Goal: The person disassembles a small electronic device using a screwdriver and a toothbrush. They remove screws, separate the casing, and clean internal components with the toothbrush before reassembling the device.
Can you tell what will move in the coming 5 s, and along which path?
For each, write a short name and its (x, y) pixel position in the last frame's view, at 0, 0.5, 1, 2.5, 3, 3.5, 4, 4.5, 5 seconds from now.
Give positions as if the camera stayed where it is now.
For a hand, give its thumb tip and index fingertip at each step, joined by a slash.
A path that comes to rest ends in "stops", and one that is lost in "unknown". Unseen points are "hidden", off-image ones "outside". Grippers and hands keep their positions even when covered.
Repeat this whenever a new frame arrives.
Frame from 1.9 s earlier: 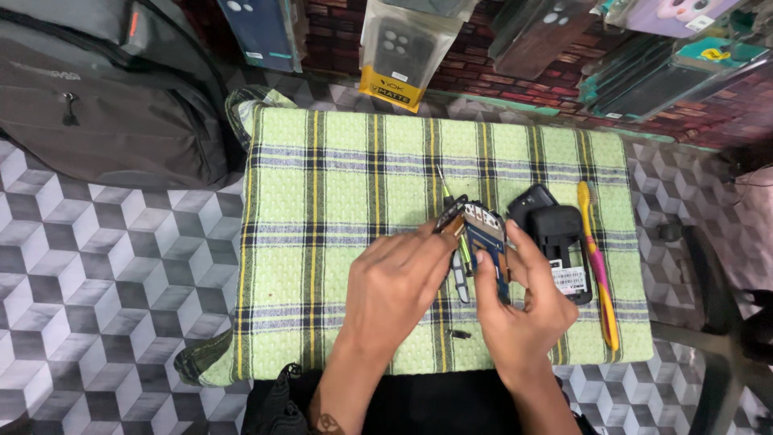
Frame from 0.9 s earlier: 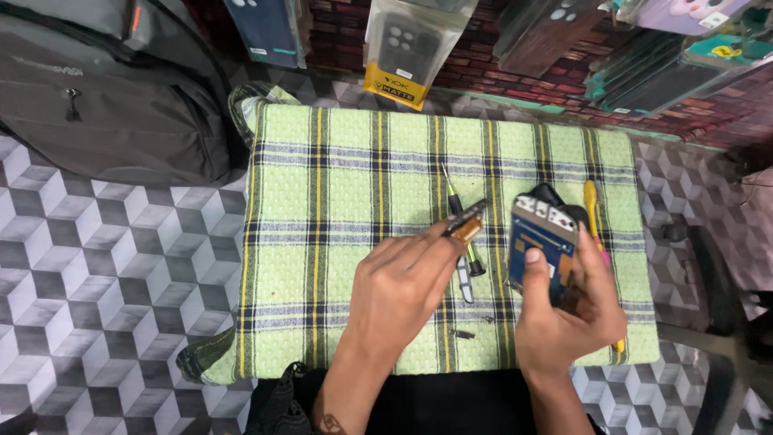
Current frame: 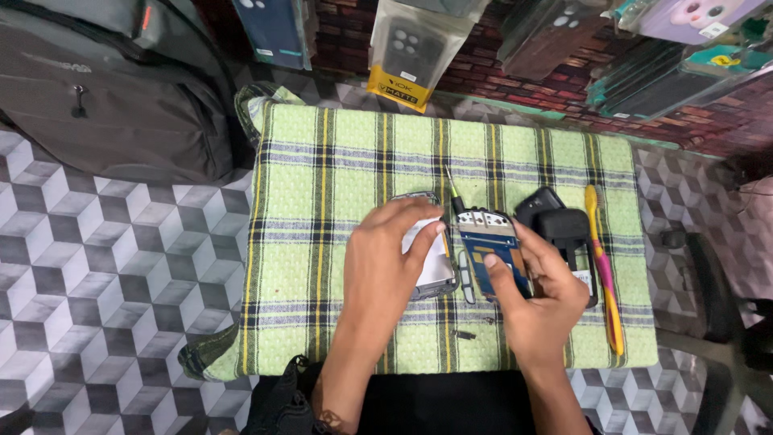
blue phone circuit board: (493, 254) (459, 236) (421, 223) (425, 248) (435, 243) (469, 249) (468, 244) (464, 248) (434, 262)
phone front housing with screen: (429, 248) (420, 247) (397, 233) (423, 244) (435, 239) (470, 246) (469, 239) (465, 238) (423, 259)
left hand: (440, 221)/(437, 206) (391, 222)/(393, 202) (380, 220)/(386, 197) (420, 239)/(413, 196) (437, 237)/(434, 208) (469, 256)/(477, 229) (469, 238)/(469, 221) (466, 241)/(464, 213) (425, 207)/(447, 228)
right hand: (492, 256)/(514, 224) (462, 257)/(460, 231) (414, 265)/(414, 226) (447, 243)/(461, 209) (454, 243)/(452, 237) (467, 254)/(483, 238) (470, 245)/(490, 229) (479, 242)/(504, 211) (434, 260)/(460, 210)

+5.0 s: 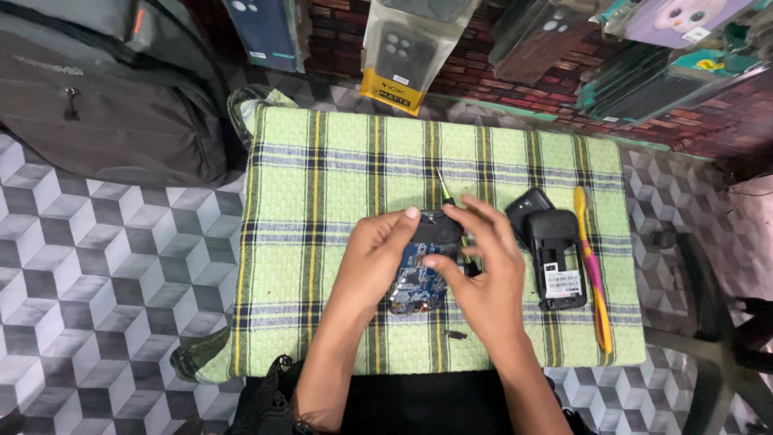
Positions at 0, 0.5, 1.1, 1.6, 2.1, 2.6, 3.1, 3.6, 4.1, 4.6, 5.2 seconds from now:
blue phone circuit board: (424, 263) (431, 280) (582, 256) (565, 267) (531, 285) (530, 289) (568, 296) (560, 293) (577, 282) (508, 276) (463, 242)
phone front housing with screen: (413, 260) (415, 254) (408, 252) (419, 259) (422, 260) (426, 263) (421, 265) (416, 264) (386, 234) (386, 234) (407, 265)
small gray keypad button strip: (463, 280) (463, 280) (463, 280) (463, 280) (463, 280) (463, 280) (463, 280) (463, 280) (407, 238) (359, 201) hidden
left hand: (415, 210)/(437, 230) (399, 205)/(427, 221) (405, 228)/(407, 190) (423, 243)/(426, 200) (418, 254)/(431, 205) (434, 252)/(441, 206) (420, 246)/(438, 206) (421, 239)/(424, 204) (470, 283)/(446, 245) (360, 217)/(356, 199) (400, 282)/(402, 220)
right hand: (424, 261)/(449, 212) (446, 274)/(473, 249) (614, 247)/(638, 225) (591, 250)/(613, 218) (554, 268)/(567, 222) (550, 276)/(545, 215) (604, 297)/(558, 226) (588, 285)/(554, 231) (600, 262)/(575, 227) (519, 254)/(511, 214) (468, 228)/(493, 189)

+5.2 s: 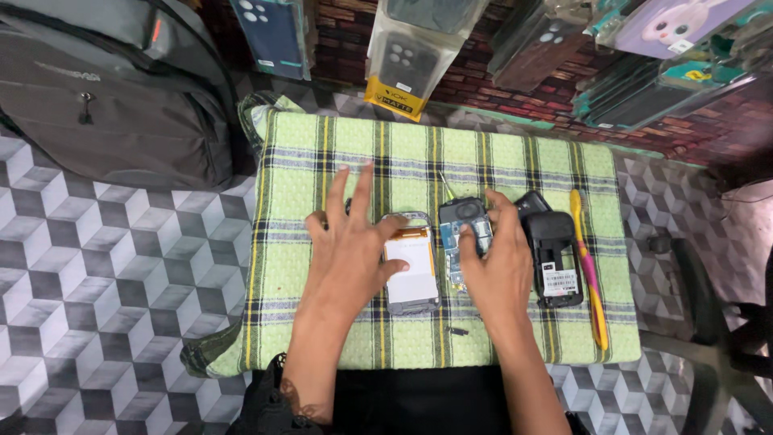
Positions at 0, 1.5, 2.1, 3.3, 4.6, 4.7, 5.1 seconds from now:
blue phone circuit board: (464, 242) (475, 238) (441, 252) (450, 256) (458, 257) (452, 234) (416, 273)
phone front housing with screen: (409, 265) (413, 236) (385, 214) (416, 268) (383, 272) (387, 271) (383, 291)
yellow and pink toothbrush: (589, 269) (589, 269) (589, 269) (595, 242) (474, 270) (494, 267) (465, 271)
left hand: (402, 281)/(404, 220) (407, 229)/(404, 182) (381, 206)/(361, 169) (397, 235)/(407, 224) (346, 221)/(359, 217) (353, 221)/(366, 214) (395, 233)/(392, 240)
right hand: (468, 229)/(493, 191) (458, 250)/(474, 219) (467, 236)/(470, 214) (589, 234)/(592, 230) (450, 260)/(467, 246) (464, 255)/(474, 247) (475, 266)/(465, 248)

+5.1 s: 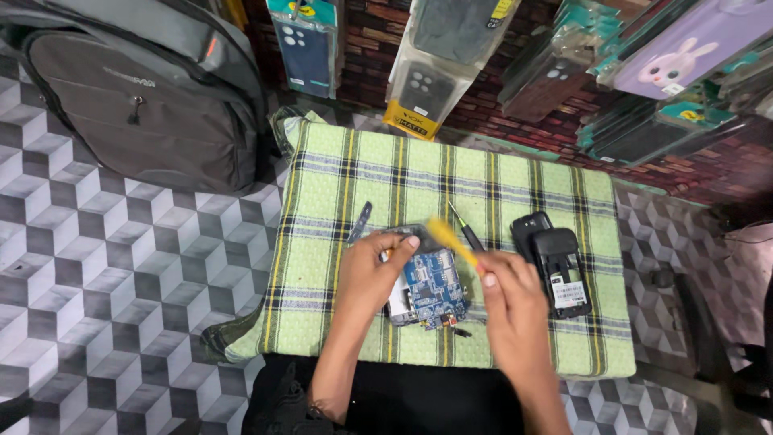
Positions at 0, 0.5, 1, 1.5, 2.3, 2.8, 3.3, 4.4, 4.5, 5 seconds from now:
blue phone circuit board: (431, 280) (431, 277) (429, 281) (431, 279) (431, 285) (437, 280) (440, 266) (438, 275) stops
phone front housing with screen: (399, 296) (402, 300) (399, 303) (400, 303) (401, 305) (405, 297) (409, 285) (427, 272) stops
yellow and pink toothbrush: (486, 271) (494, 303) (515, 294) (500, 321) (509, 287) (581, 260) stops
left hand: (415, 241)/(410, 248) (418, 239)/(405, 245) (419, 241)/(403, 244) (419, 242)/(405, 246) (418, 244)/(405, 251) (428, 246)/(416, 255) (418, 237)/(421, 245) (410, 257)/(434, 227) (408, 256)/(435, 227) (419, 256)/(432, 226)
right hand: (489, 275)/(481, 257) (501, 305)/(483, 304) (514, 299)/(508, 286) (497, 325)/(485, 320) (507, 280)/(500, 267) (570, 264)/(580, 233) (419, 287)/(463, 234) (449, 275)/(466, 241) (447, 276)/(461, 241) (449, 271)/(459, 246)

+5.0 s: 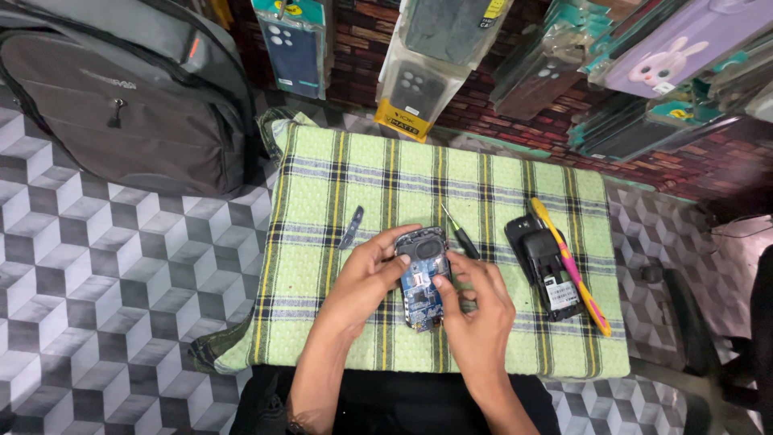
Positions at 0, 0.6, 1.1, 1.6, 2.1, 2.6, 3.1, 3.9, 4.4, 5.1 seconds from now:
blue phone circuit board: (425, 280) (430, 279) (430, 285) (421, 292) (423, 289) (440, 300) (483, 288) (480, 291) (480, 290) (478, 297)
phone front housing with screen: (422, 278) (426, 279) (427, 281) (418, 292) (419, 292) (413, 293) (428, 298) (429, 298) (431, 299) (425, 302)
small gray keypad button strip: (351, 227) (351, 227) (351, 227) (355, 232) (382, 239) (385, 238) (410, 260) (412, 257) (420, 257) (407, 261)
left hand: (409, 262)/(422, 231) (412, 260)/(417, 236) (413, 262)/(420, 232) (348, 249)/(345, 239) (374, 247)/(371, 236) (377, 246)/(373, 239) (405, 280)/(404, 270) (410, 269)/(402, 241) (395, 278)/(403, 258) (403, 272)/(403, 248)
right hand: (439, 277)/(449, 252) (412, 301)/(451, 254) (432, 283)/(456, 250) (427, 285)/(445, 260) (407, 305)/(444, 251) (417, 292)/(439, 253) (485, 269)/(508, 240) (477, 273)/(499, 244) (476, 273)/(498, 244) (469, 279)/(484, 247)

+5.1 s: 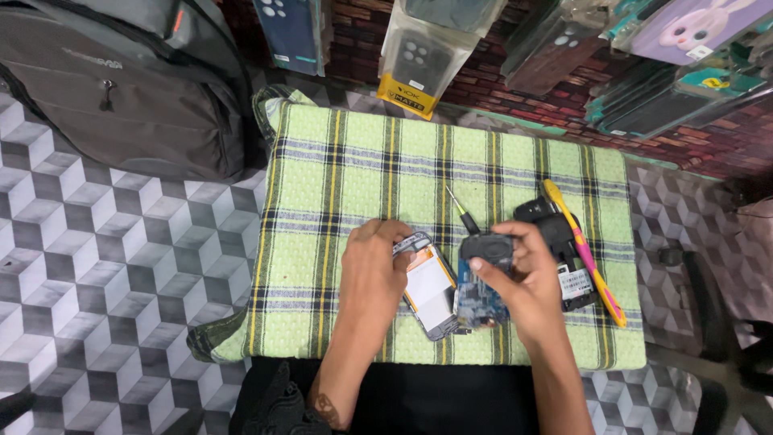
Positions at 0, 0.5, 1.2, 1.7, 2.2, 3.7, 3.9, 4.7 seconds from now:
blue phone circuit board: (484, 282) (482, 286) (492, 275) (516, 270) (482, 302) stops
phone front housing with screen: (429, 286) (431, 295) (440, 346) (431, 308) (432, 289) (446, 275) (447, 280) (451, 282)
small gray keypad button strip: (411, 244) (416, 248) (433, 299) (418, 267) (421, 253) (442, 246) (443, 251) (450, 251)
left hand: (406, 256)/(406, 230) (411, 265)/(411, 240) (427, 310)/(426, 283) (424, 279)/(423, 254) (428, 262)/(422, 238) (436, 269)/(427, 214) (438, 271)/(434, 222) (437, 259)/(445, 229)
right hand: (475, 263)/(492, 229) (472, 264)/(484, 227) (488, 254)/(508, 222) (533, 255)/(557, 215) (481, 262)/(467, 246) (467, 247)/(469, 224) (465, 250)/(470, 232) (470, 254)/(476, 243)

